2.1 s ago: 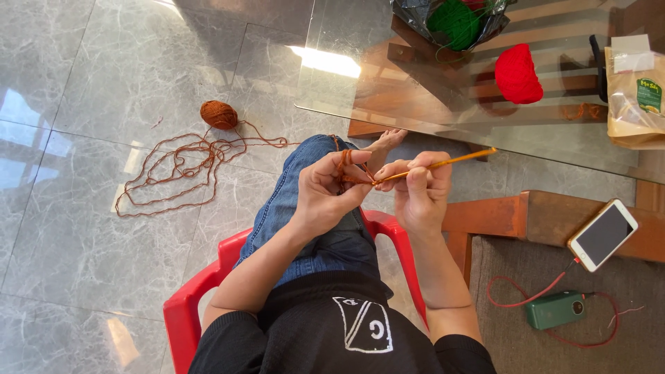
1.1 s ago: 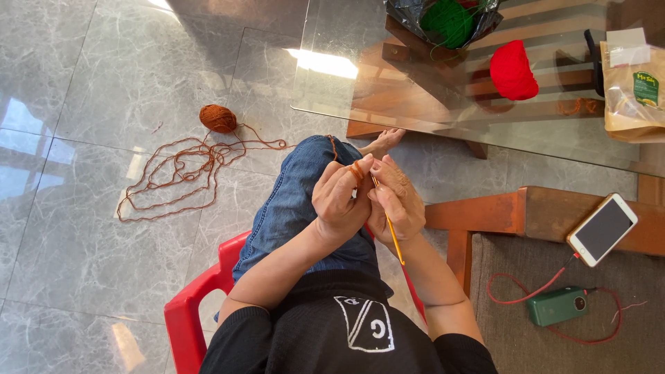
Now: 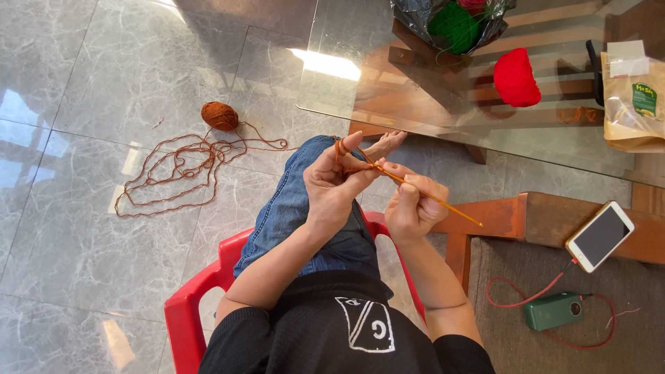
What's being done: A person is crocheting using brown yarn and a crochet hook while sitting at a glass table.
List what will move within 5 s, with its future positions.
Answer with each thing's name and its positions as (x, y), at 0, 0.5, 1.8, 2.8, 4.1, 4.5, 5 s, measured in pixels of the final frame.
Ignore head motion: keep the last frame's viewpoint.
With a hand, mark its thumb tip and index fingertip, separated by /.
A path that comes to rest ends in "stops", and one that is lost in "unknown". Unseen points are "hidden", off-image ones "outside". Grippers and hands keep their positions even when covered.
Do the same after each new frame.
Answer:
gold crochet hook: (426, 194) (432, 169) (413, 174) (410, 197) (418, 156) (437, 175) (389, 173)
brown yarn crochet piece: (364, 169) (372, 172) (372, 175) (369, 170) (355, 164) (343, 160) (351, 151)
left hand: (379, 170)/(357, 132) (381, 187)/(368, 139) (384, 185)/(374, 141) (380, 175)/(361, 134) (362, 159)/(346, 124) (347, 152)/(331, 120) (360, 146)/(347, 121)
right hand: (408, 179)/(409, 181) (419, 169)/(419, 166) (398, 174)/(397, 171) (388, 182)/(394, 179) (410, 163)/(449, 118) (437, 181)/(423, 180) (379, 175)/(372, 171)

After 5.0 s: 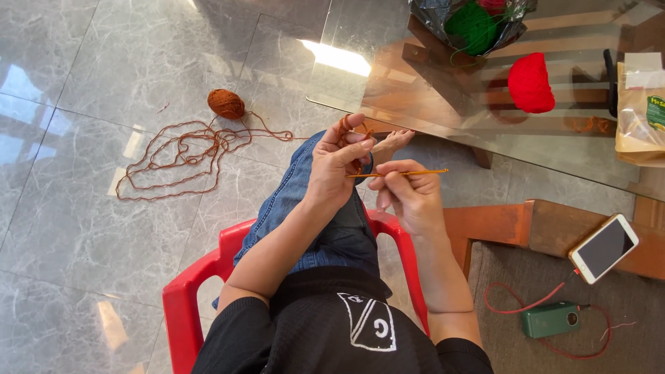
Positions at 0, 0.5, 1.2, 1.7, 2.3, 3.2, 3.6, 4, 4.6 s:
gold crochet hook: (399, 173) (435, 176) (449, 180) (436, 195) (436, 180) (440, 180) (444, 172) (450, 177) (429, 212)
brown yarn crochet piece: (361, 149) (366, 160) (373, 163) (377, 164) (382, 171) (382, 176) (377, 182) (375, 185) (371, 177)
left hand: (370, 144)/(358, 117) (378, 162)/(364, 129) (388, 170)/(382, 145) (392, 172)/(386, 153) (397, 180)/(386, 140) (391, 188)/(387, 149) (387, 194)/(387, 155) (382, 190)/(388, 160) (384, 180)/(386, 159)
right hand: (389, 175)/(381, 170) (415, 170)/(418, 170) (431, 169)/(425, 168) (420, 186)/(410, 183) (426, 175)/(424, 175) (434, 181)/(427, 177) (438, 174)/(429, 171) (437, 185)/(428, 180) (405, 207)/(407, 198)

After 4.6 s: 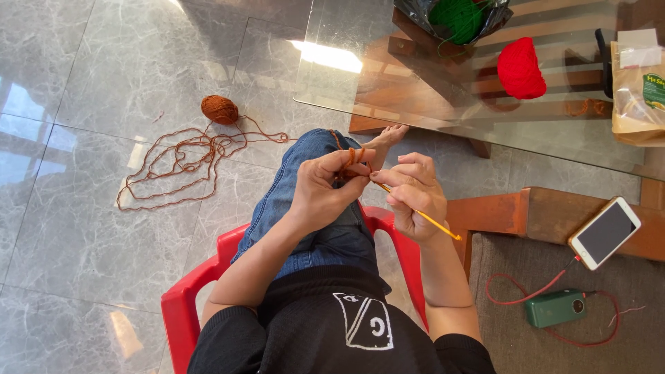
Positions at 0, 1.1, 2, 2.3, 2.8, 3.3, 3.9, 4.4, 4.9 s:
gold crochet hook: (412, 208) (419, 204) (412, 207) (404, 208) (418, 204) (415, 207) (420, 214) (431, 174) (410, 126)
brown yarn crochet piece: (356, 176) (369, 173) (377, 175) (377, 175) (386, 177) (382, 175) (369, 172) (371, 174) (361, 149)
left hand: (370, 178)/(369, 157) (391, 167)/(381, 146) (390, 182)/(380, 145) (389, 178)/(377, 142) (390, 182)/(382, 140) (393, 176)/(381, 142) (390, 170)/(385, 137) (390, 175)/(386, 147) (322, 114)/(328, 97)
right hand: (388, 204)/(390, 195) (405, 200)/(405, 191) (391, 196)/(394, 190) (387, 198)/(391, 193) (401, 197)/(403, 191) (397, 193)/(400, 188) (398, 203)/(390, 189) (420, 172)/(419, 172) (412, 127)/(404, 129)

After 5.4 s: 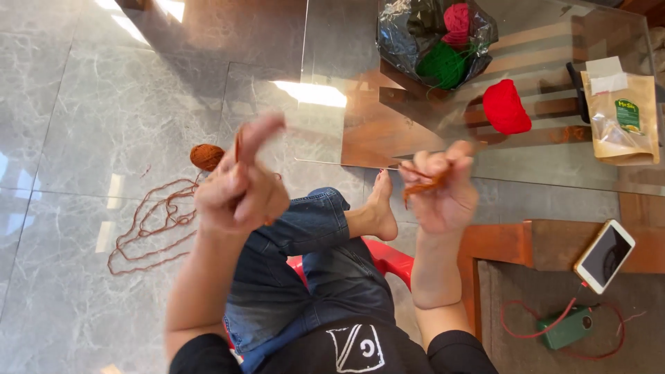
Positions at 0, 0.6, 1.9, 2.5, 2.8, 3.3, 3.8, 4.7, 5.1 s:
gold crochet hook: (442, 175) (412, 142) (400, 143) (398, 153) (382, 164) (385, 162) (380, 167) (390, 181) (406, 183)
brown yarn crochet piece: (418, 188) (388, 164) (352, 152) (361, 140) (355, 144) (357, 146) (359, 151) (353, 152) (355, 163)
left hand: (245, 181)/(278, 116) (348, 131)/(345, 111) (327, 142)/(318, 148) (368, 146)/(356, 108) (364, 146)/(354, 115) (367, 154)/(354, 115) (364, 153)/(352, 121) (358, 153)/(350, 129) (354, 164)/(352, 144)
right hand: (466, 161)/(456, 161) (421, 136)/(412, 140) (396, 141)/(394, 143) (382, 146)/(384, 146) (362, 150)/(365, 150) (368, 161)/(371, 156) (364, 161)/(368, 158) (377, 179)/(382, 169) (393, 175)/(397, 172)

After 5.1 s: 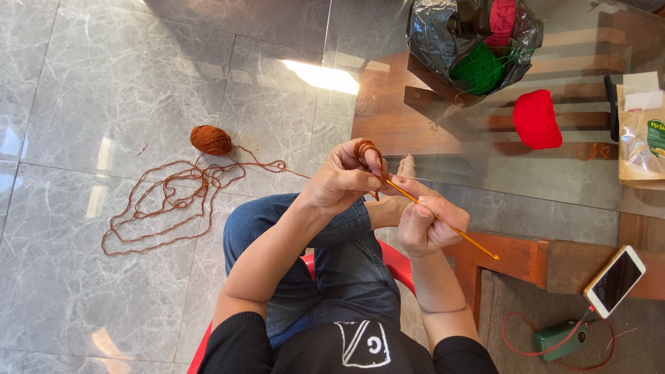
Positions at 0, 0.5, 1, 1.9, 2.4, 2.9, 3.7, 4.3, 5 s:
gold crochet hook: (439, 218) (458, 202) (437, 171) (486, 182) (449, 165) (442, 170) (405, 203) (428, 173) (439, 162)
brown yarn crochet piece: (380, 183) (384, 184) (391, 173) (450, 206) (416, 189) (400, 170) (391, 177) (385, 174) (377, 185)
left hand: (379, 184)/(378, 162) (381, 187)/(375, 172) (394, 180)/(380, 165) (372, 194)/(359, 202) (352, 177)/(354, 184) (403, 179)/(384, 112) (397, 179)/(380, 118) (403, 193)/(389, 122) (393, 200)/(394, 139)
right hand: (427, 209)/(429, 202) (444, 196)/(438, 198) (430, 170)/(425, 169) (502, 175)/(488, 178) (457, 163)/(449, 167) (436, 167)/(428, 168) (391, 188)/(396, 190) (426, 172)/(419, 171) (438, 166)/(429, 165)

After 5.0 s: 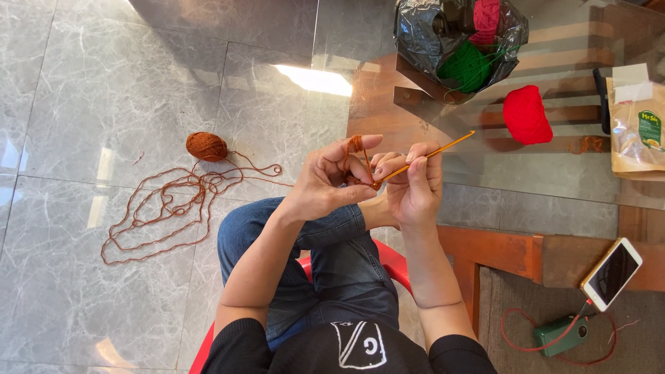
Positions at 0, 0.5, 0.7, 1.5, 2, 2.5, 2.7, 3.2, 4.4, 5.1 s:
gold crochet hook: (424, 158) (435, 170) (432, 185) (430, 178) (410, 163) (396, 189) (415, 177) (427, 157) (408, 202) (395, 199)
brown yarn crochet piece: (363, 183) (361, 188) (359, 181) (369, 169) (368, 168) (373, 172) (369, 176) (365, 182) (357, 169) (364, 173)
left hand: (379, 197)/(378, 137) (375, 201)/(382, 146) (375, 190)/(376, 141) (386, 173)/(364, 134) (388, 174)/(354, 119) (382, 179)/(363, 121) (380, 193)/(364, 128) (377, 195)/(375, 138) (372, 158)/(355, 133) (380, 177)/(362, 132)
right hand: (423, 162)/(415, 162) (419, 179)/(413, 177) (405, 188)/(404, 186) (413, 170)/(412, 172) (401, 162)/(398, 159) (378, 184)/(384, 181) (407, 175)/(403, 173) (427, 161)/(417, 161) (388, 194)/(386, 184) (375, 191)/(379, 187)

